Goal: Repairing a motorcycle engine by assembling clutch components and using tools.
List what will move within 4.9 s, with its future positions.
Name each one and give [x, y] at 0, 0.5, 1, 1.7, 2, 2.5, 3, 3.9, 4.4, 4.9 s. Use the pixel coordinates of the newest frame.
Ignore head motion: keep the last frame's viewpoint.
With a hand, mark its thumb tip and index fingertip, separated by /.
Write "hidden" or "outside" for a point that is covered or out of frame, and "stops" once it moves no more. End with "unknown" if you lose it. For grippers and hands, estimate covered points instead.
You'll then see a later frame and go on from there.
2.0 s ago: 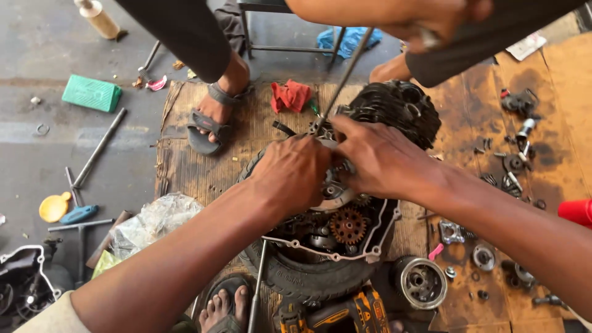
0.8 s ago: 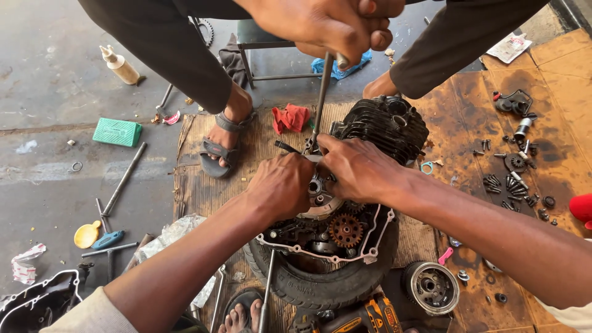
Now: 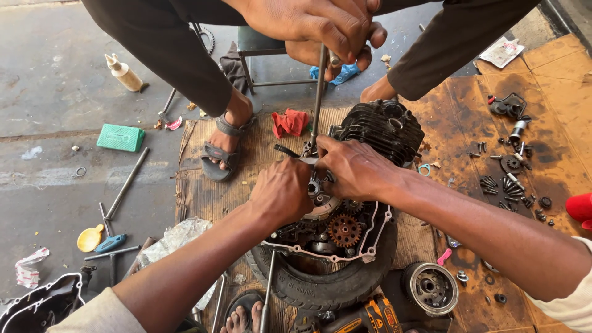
right hand: [327, 186]/[324, 175] [329, 187]/[320, 174] [327, 185]/[317, 171] [332, 177]/[310, 167] [326, 182]/[308, 167] [320, 183]/[313, 172] [320, 182]/[315, 172] [323, 184]/[320, 173] [321, 185]/[320, 179] [323, 184]/[325, 179]

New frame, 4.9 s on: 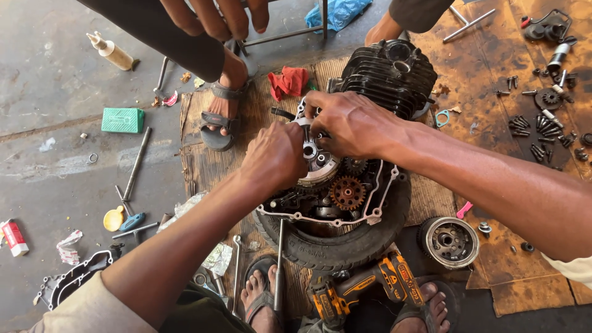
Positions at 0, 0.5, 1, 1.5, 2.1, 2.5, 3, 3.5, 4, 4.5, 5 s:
left hand: [298, 159]/[290, 152] [294, 158]/[289, 150] [296, 158]/[292, 143] [293, 151]/[289, 149] [299, 147]/[298, 145] [304, 146]/[301, 143] [300, 153]/[299, 145] [307, 157]/[299, 143] [309, 154]/[305, 138] [305, 156]/[303, 139] [306, 158]/[304, 140]
right hand: [321, 147]/[323, 141] [328, 143]/[335, 138] [336, 147]/[344, 140] [339, 156]/[351, 145] [336, 159]/[348, 146] [333, 158]/[339, 144] [338, 148]/[346, 131] [340, 145]/[345, 138] [338, 143]/[346, 140] [340, 144]/[344, 137] [343, 146]/[346, 140]

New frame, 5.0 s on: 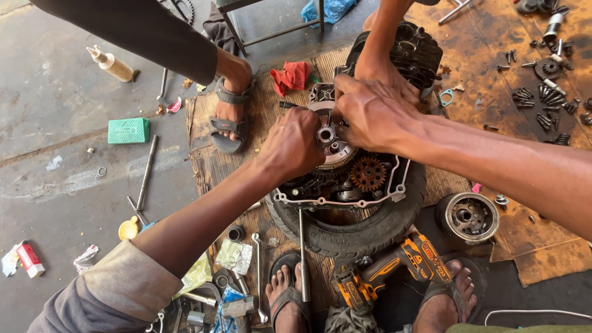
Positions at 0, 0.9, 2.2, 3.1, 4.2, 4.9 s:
left hand: [315, 145]/[311, 129] [308, 139]/[304, 126] [309, 135]/[308, 128] [313, 119]/[319, 120] [309, 129]/[309, 124] [308, 137]/[303, 125]
right hand: [352, 128]/[354, 122] [349, 131]/[360, 123] [349, 138]/[359, 130] [348, 137]/[361, 136] [350, 132]/[354, 128] [350, 129]/[349, 121]

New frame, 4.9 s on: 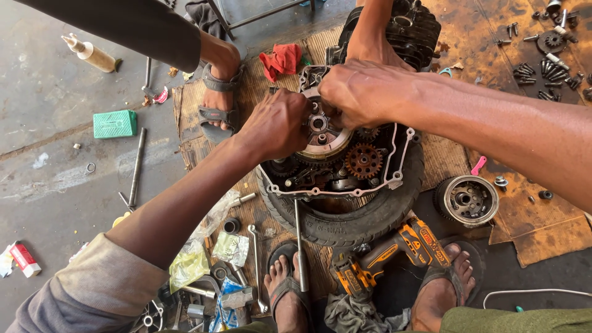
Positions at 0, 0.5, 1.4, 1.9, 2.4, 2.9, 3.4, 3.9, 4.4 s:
left hand: [302, 129]/[296, 117] [306, 132]/[298, 119] [306, 128]/[297, 120] [303, 126]/[298, 117] [300, 126]/[302, 113] [296, 124]/[298, 115] [300, 120]/[303, 115] [296, 114]/[300, 117] [296, 112]/[306, 109]
right hand: [344, 120]/[343, 111] [346, 117]/[343, 106] [339, 119]/[344, 110] [339, 125]/[346, 117] [339, 125]/[352, 122] stops

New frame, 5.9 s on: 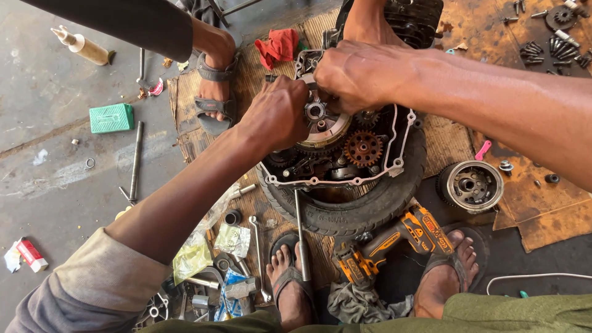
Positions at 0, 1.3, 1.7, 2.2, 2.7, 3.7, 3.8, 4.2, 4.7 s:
left hand: [298, 118]/[295, 102] [293, 111]/[295, 106] [299, 104]/[299, 106] [297, 106]/[298, 103] [302, 121]/[295, 104] [302, 96]/[294, 101] [302, 96]/[294, 102] [296, 110]/[294, 101] [293, 108]/[296, 104]
right hand: [339, 105]/[343, 95] [343, 117]/[353, 113] [340, 115]/[347, 112] [342, 117]/[352, 117] [344, 103]/[343, 98] [337, 117]/[344, 112] [336, 116]/[344, 109] [347, 112]/[351, 105] [347, 120]/[349, 107]

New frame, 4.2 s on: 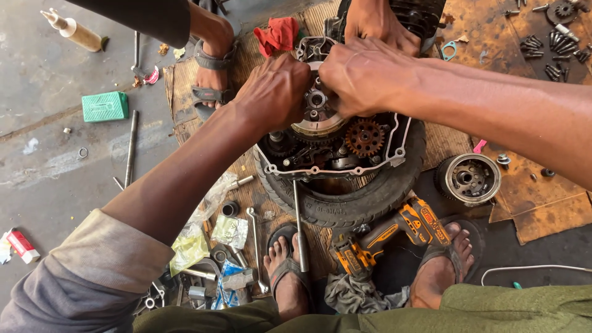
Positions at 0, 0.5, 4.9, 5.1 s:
round silver clutch hub assembly: [316, 100] [318, 102] [321, 85] [323, 85]
left hand: [296, 97]/[294, 88] [293, 95]/[295, 90] [310, 92]/[308, 70] [313, 90]/[308, 71]
right hand: [348, 99]/[353, 92] [348, 107]/[350, 93] [333, 110]/[326, 98] [333, 111]/[327, 99]

